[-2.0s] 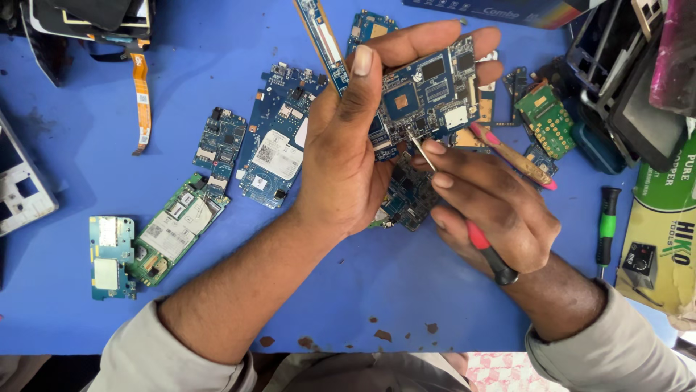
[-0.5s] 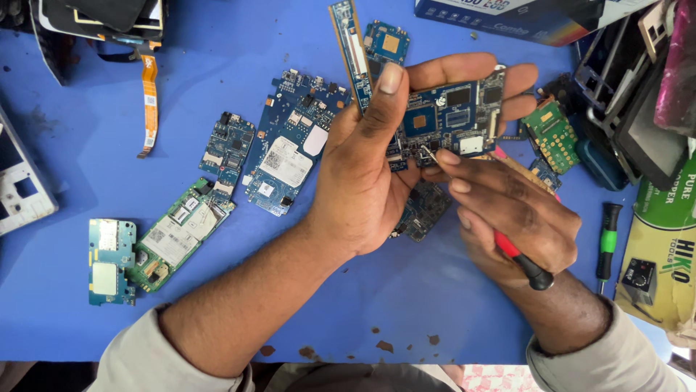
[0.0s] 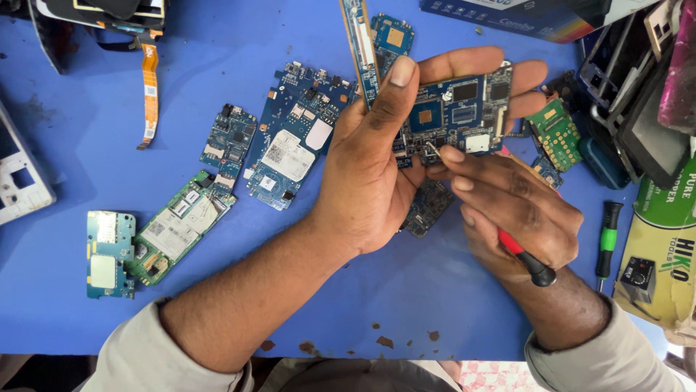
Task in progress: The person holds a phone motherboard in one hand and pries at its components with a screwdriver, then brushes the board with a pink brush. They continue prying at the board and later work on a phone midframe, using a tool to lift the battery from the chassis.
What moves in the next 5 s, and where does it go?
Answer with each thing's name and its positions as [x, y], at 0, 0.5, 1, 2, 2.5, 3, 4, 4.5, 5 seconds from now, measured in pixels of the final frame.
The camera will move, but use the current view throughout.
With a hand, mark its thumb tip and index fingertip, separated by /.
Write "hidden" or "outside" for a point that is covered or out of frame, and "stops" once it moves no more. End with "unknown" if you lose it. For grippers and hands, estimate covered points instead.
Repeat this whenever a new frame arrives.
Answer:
blue L-shaped phone motherboard: [444, 112] [462, 132] [475, 130] [484, 129] [484, 121] [483, 116] [478, 123] [481, 102] [432, 98]
red and black screwdriver: [505, 238] [529, 266] [527, 251] [526, 247] [515, 241] [509, 239] [495, 244] [553, 251] [502, 168]
left hand: [395, 65]/[487, 72] [407, 68]/[503, 70] [433, 88]/[509, 90] [474, 113]/[509, 87] [470, 108]/[502, 81] [470, 107]/[494, 86] [461, 116]/[489, 95] [468, 85]/[483, 74] [428, 62]/[439, 57]
right hand: [456, 192]/[467, 181] [490, 241]/[487, 209] [496, 219]/[492, 190] [491, 211]/[496, 190] [476, 198]/[485, 182] [466, 192]/[477, 178] [448, 187]/[462, 179] [519, 230]/[511, 187] [477, 163]/[520, 155]

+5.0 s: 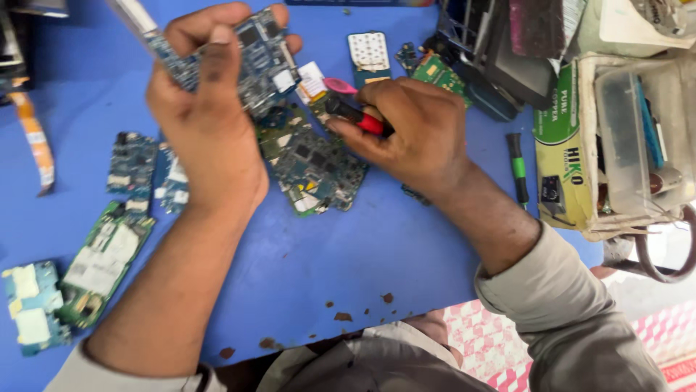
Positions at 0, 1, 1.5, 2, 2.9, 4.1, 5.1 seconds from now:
blue L-shaped phone motherboard: [248, 65] [271, 64] [315, 70] [304, 55] [314, 56] [312, 78] [315, 87]
pink toothbrush: [346, 88] [388, 88] [391, 92] [348, 133] [360, 121] [422, 80] [405, 84]
left hand: [222, 31]/[237, 24] [237, 26]/[270, 20] [274, 49]/[335, 19] [262, 36]/[314, 3] [267, 39]/outside [253, 44]/[339, 22] [242, 82]/[360, 35]
right hand: [337, 122]/[370, 104] [387, 94]/[403, 90] [390, 93]/[388, 91] [352, 129]/[371, 119] [357, 113]/[374, 105] [397, 79]/[414, 93] [391, 79]/[408, 90]

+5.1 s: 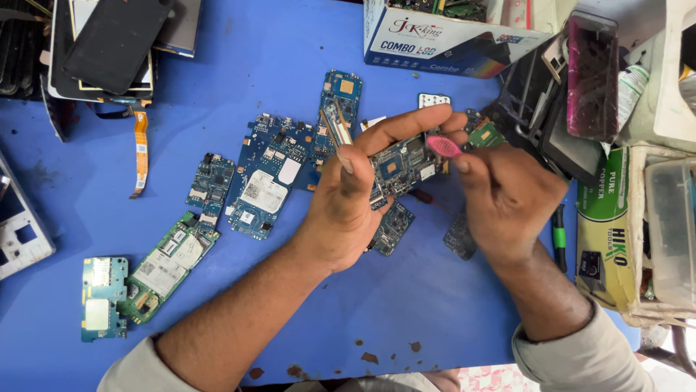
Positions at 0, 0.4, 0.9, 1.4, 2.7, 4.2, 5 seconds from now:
blue L-shaped phone motherboard: [398, 166] [407, 174] [391, 169] [393, 162] [401, 160] [361, 156] [369, 149]
pink toothbrush: [465, 160] [454, 167] [414, 155] [420, 148] [398, 180] [424, 171] [408, 165]
left hand: [346, 163]/[439, 120] [347, 175]/[441, 121] [324, 139]/[422, 103] [332, 132]/[404, 73] [331, 139]/[406, 73] [266, 89]/[371, 55] [279, 112]/[369, 47]
right hand: [454, 155]/[466, 165] [448, 157]/[457, 171] [434, 189]/[413, 139] [435, 189]/[425, 140] [421, 210]/[394, 172] [429, 180]/[424, 151] [429, 187]/[403, 149]

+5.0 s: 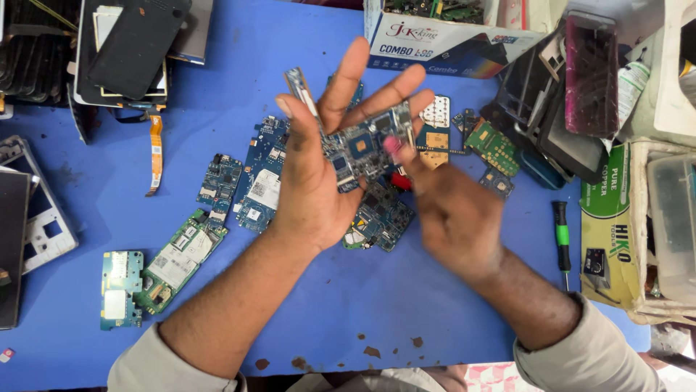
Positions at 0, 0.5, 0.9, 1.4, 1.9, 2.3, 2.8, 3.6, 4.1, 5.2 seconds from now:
blue L-shaped phone motherboard: [365, 145] [385, 161] [392, 193] [397, 204] [393, 202] [389, 202] [383, 202] [399, 151] [389, 138] [403, 143]
pink toothbrush: [406, 162] [387, 185] [422, 179] [457, 157] [429, 181] [448, 167] [417, 193] [399, 179] [414, 161] [461, 132]
left hand: [279, 111]/[365, 50] [298, 131]/[398, 91] [344, 152]/[426, 106] [340, 143]/[447, 109] [342, 152]/[438, 114] [356, 141]/[452, 110] [339, 156]/[437, 104] [354, 141]/[406, 82] [348, 124]/[385, 52] [361, 119]/[423, 106]
right hand: [428, 183]/[401, 146] [408, 202]/[386, 176] [433, 181]/[426, 173] [445, 153]/[456, 157] [419, 182]/[440, 182] [430, 161]/[440, 168] [407, 192]/[430, 190] [416, 203]/[402, 169] [436, 180]/[410, 153] [461, 156]/[471, 122]

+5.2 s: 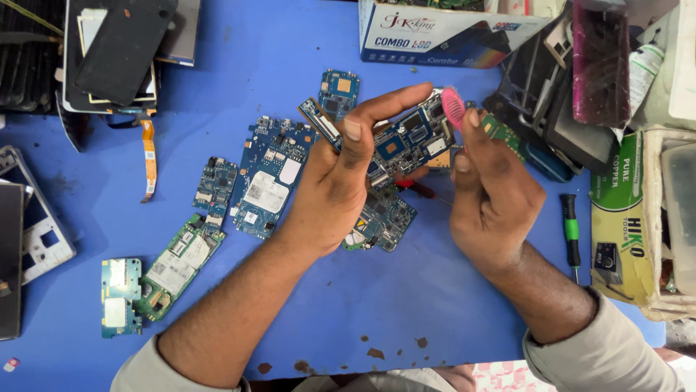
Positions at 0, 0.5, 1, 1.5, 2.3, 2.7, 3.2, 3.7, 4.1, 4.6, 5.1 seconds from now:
blue L-shaped phone motherboard: [400, 142] [406, 140] [407, 131] [389, 129] [374, 123] [374, 122] [379, 123] [417, 125] [433, 150] [429, 150] [411, 139]
pink toothbrush: [463, 126] [462, 124] [403, 167] [440, 128] [402, 165] [420, 154] [414, 159] [485, 144] [506, 137] [506, 143] [446, 130]
left hand: [354, 119]/[422, 101] [365, 133]/[423, 93] [361, 122]/[418, 100] [342, 110]/[402, 85] [315, 95]/[390, 83] [316, 97]/[389, 77] [320, 107]/[389, 80] [422, 167]/[441, 129] [416, 166]/[450, 118] [407, 152]/[415, 131] [395, 145]/[397, 132]
right hand: [464, 151]/[473, 116] [458, 158]/[452, 127] [433, 181]/[415, 164] [454, 159]/[443, 120] [435, 181]/[416, 156] [439, 169]/[428, 138] [433, 171]/[422, 156] [472, 153]/[462, 123] [475, 141]/[470, 128] [469, 139]/[470, 121] [456, 149]/[467, 108]

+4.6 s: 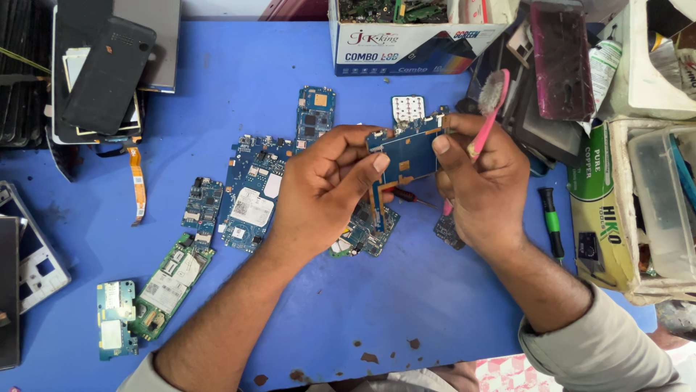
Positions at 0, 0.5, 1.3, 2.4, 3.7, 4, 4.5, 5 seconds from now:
blue L-shaped phone motherboard: [405, 156] [386, 147] [390, 141] [399, 127] [395, 133] [393, 143] [389, 135] [375, 124]
pink toothbrush: [477, 144] [417, 135] [433, 149] [441, 150] [450, 147] [451, 136] [404, 160] [436, 129]
left hand: [381, 159]/[388, 139] [371, 153]/[372, 141] [376, 165]/[369, 155] [377, 159]/[374, 158] [369, 152]/[362, 162] [374, 159]/[356, 160] [360, 149]/[354, 143] [332, 136]/[342, 137]
right hand: [442, 142]/[443, 125] [430, 153]/[435, 114] [434, 160]/[437, 129] [445, 160]/[445, 131] [447, 158]/[451, 133] [450, 153]/[456, 128] [420, 169]/[409, 140] [439, 157]/[433, 123]

